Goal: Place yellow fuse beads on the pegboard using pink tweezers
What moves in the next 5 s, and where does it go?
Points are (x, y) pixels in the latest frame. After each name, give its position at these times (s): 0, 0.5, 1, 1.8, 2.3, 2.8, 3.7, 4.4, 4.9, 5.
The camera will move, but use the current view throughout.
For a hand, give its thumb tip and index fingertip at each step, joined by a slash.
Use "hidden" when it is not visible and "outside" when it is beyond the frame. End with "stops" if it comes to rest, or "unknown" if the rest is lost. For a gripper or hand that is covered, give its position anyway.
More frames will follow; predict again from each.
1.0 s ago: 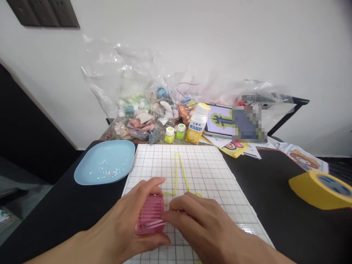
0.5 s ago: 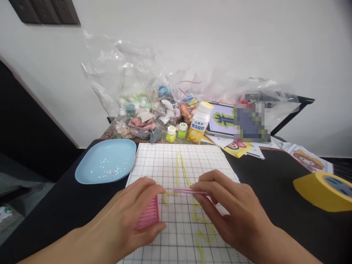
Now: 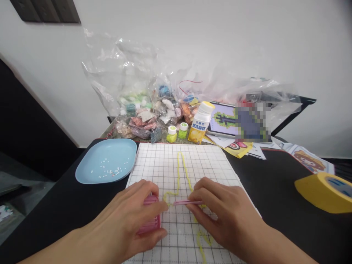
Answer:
pink tweezers: (188, 203) (186, 204) (186, 204) (164, 219) (162, 220) (168, 217) (189, 197) (187, 201) stops
left hand: (155, 226)/(168, 216) (156, 229)/(165, 222) (157, 226)/(168, 220) (171, 246)/(162, 179) (167, 250)/(164, 180) (168, 245)/(163, 179) (154, 214)/(164, 182) (153, 220)/(165, 213) stops
right hand: (191, 202)/(191, 206) (189, 206)/(189, 209) (189, 204)/(188, 207) (187, 226)/(164, 215) (183, 231)/(163, 221) (192, 221)/(172, 217) (198, 199)/(190, 198) (190, 201)/(188, 203) stops

